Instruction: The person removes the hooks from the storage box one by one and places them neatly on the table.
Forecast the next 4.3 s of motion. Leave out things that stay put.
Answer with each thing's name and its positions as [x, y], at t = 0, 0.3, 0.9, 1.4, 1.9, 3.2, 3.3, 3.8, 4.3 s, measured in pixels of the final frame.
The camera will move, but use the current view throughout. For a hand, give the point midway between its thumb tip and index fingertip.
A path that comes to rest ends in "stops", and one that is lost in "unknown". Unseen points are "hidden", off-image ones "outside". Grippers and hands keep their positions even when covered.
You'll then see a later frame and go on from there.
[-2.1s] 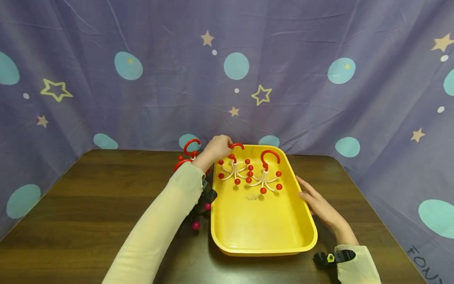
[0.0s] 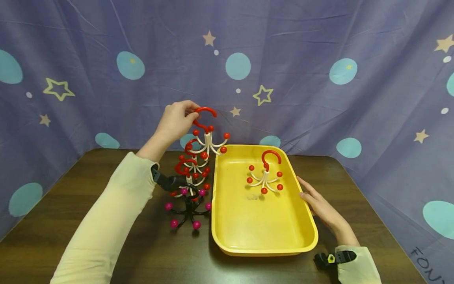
red and white multi-arm hook: [209, 139] [197, 137] [176, 138] [167, 146] [162, 154] [168, 161] stops
left hand: [195, 112] [181, 110] [156, 110] [151, 119] [147, 130] [156, 141] [156, 141] [158, 137] [171, 126]

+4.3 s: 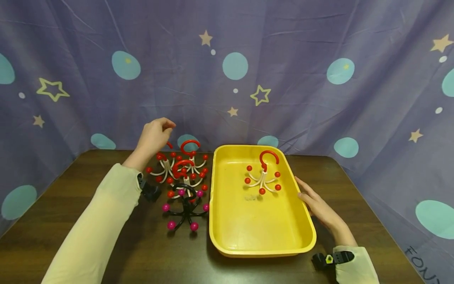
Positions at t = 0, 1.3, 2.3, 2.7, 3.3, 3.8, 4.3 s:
red and white multi-arm hook: [263, 174] [263, 174] [263, 174] [263, 174] [263, 174] [261, 174] [254, 164]
left hand: [168, 127] [234, 139] [260, 153] [266, 153] [262, 156] [259, 155] [253, 144]

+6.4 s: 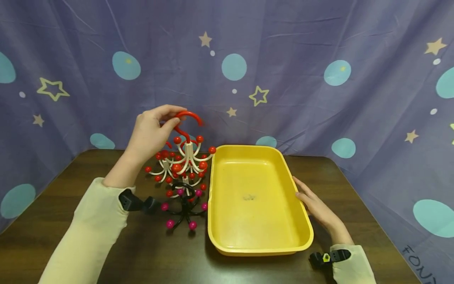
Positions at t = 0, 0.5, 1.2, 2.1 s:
red and white multi-arm hook: [189, 148] [163, 158] [150, 179] [148, 186]
left hand: [179, 115] [152, 124] [139, 152] [135, 166]

